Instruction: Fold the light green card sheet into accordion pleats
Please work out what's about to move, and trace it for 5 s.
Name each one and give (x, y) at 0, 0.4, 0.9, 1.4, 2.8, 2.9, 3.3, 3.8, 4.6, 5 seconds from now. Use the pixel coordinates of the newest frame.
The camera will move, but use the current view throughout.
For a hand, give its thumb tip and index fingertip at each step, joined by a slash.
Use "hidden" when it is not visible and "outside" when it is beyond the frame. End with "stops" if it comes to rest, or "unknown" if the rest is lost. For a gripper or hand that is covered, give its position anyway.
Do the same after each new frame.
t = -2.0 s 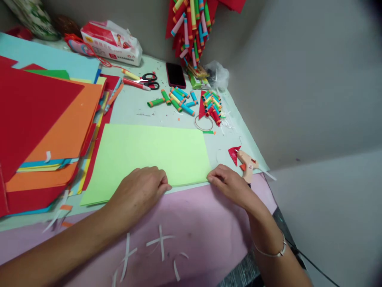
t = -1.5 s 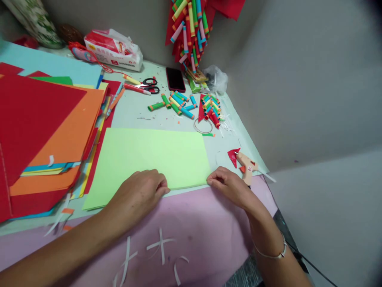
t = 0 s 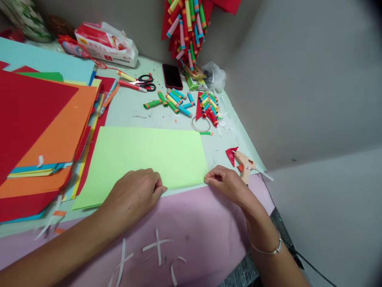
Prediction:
light green card sheet: (148, 159) (148, 160) (149, 159) (149, 159) (156, 163) stops
left hand: (161, 186)/(157, 192) (161, 186)/(157, 193) (161, 186)/(157, 192) (161, 186)/(157, 193) (146, 193)/(143, 200) (143, 194)/(139, 201) (141, 195)/(131, 201) (127, 196)/(118, 205) (117, 198)/(108, 207) (108, 199)/(101, 209)

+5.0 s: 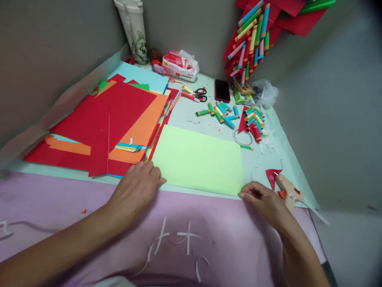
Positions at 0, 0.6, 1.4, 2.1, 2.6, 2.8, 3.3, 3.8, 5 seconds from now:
left hand: (162, 178)/(155, 183) (155, 177)/(150, 182) (146, 179)/(148, 179) (147, 196)/(166, 183) (148, 198)/(168, 182) (151, 200)/(167, 184) (158, 207)/(181, 184) (168, 207)/(181, 187) (179, 201)/(196, 186)
right hand: (242, 195)/(244, 197) (242, 194)/(244, 196) (242, 194)/(244, 195) (241, 194)/(243, 195) (242, 194)/(244, 196) (242, 194)/(244, 196) (245, 195)/(241, 197) (246, 202)/(233, 195) (214, 204)/(205, 190)

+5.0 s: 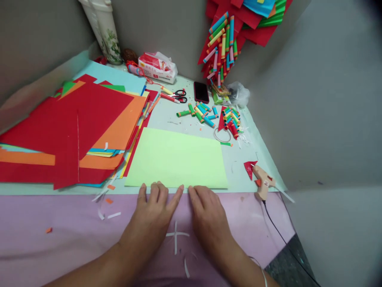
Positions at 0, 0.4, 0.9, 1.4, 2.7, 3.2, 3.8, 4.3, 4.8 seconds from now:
left hand: (164, 205)/(181, 187) (164, 205)/(180, 187) (162, 205)/(179, 187) (156, 204)/(175, 189) (126, 254)/(149, 232) unknown
right hand: (198, 201)/(189, 189) (192, 203)/(183, 189) (205, 202)/(195, 188) (227, 202)/(220, 188) (221, 201)/(217, 191) (220, 200)/(218, 192) (222, 199)/(217, 191) (197, 205)/(187, 192) (188, 207)/(176, 192)

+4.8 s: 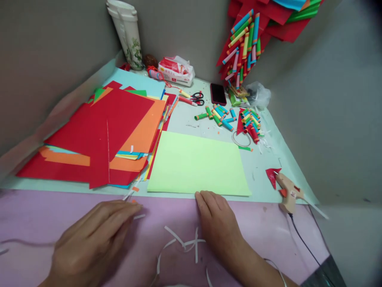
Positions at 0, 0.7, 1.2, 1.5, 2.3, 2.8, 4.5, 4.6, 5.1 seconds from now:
light green card sheet: (199, 163) (199, 165) (199, 164) (199, 164) (198, 163) (199, 163) (204, 184) (196, 181) (195, 198)
left hand: (131, 220)/(142, 208) (177, 219)/(178, 197) (169, 215)/(167, 193) (165, 215)/(162, 192) (175, 218)/(183, 194) (178, 216)/(181, 193) (173, 156)/(163, 161) (181, 147)/(171, 159) (177, 153)/(175, 158)
right hand: (208, 212)/(196, 196) (211, 213)/(199, 197) (236, 213)/(230, 194) (239, 213)/(233, 194) (232, 214)/(223, 197) (219, 212)/(207, 192) (290, 171)/(283, 177) (274, 162)/(271, 169) (244, 164)/(243, 170)

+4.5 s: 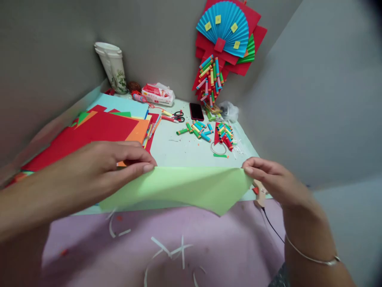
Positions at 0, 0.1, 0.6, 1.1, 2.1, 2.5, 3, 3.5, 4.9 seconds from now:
light green card sheet: (182, 188) (177, 188) (181, 207) stops
left hand: (154, 168)/(147, 173) (162, 160)/(155, 171) (162, 166)/(160, 172) (162, 168)/(162, 172) (177, 169)/(176, 175) (175, 172)/(175, 176) (175, 174)/(178, 175) stops
right hand: (246, 170)/(245, 176) (237, 165)/(238, 171) (222, 171)/(221, 176) (205, 173)/(203, 177) (207, 173)/(204, 177) (212, 176)/(207, 179) (214, 178)/(209, 178) (217, 178)/(212, 176) (218, 180)/(212, 176)

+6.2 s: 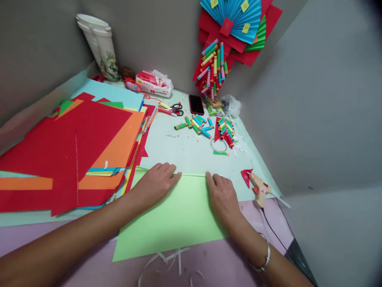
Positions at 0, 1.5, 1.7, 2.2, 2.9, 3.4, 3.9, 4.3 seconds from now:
left hand: (172, 178)/(179, 174) (170, 177)/(178, 174) (166, 177)/(172, 175) (159, 180)/(167, 175) (153, 185)/(163, 175) (142, 187)/(152, 174) (140, 189)/(151, 174) (141, 190)/(155, 174)
right hand: (217, 185)/(207, 174) (220, 189)/(205, 173) (219, 189)/(204, 173) (220, 190)/(204, 175) (222, 192)/(206, 176) (222, 192)/(207, 177) (222, 191)/(216, 180) (224, 192)/(219, 180)

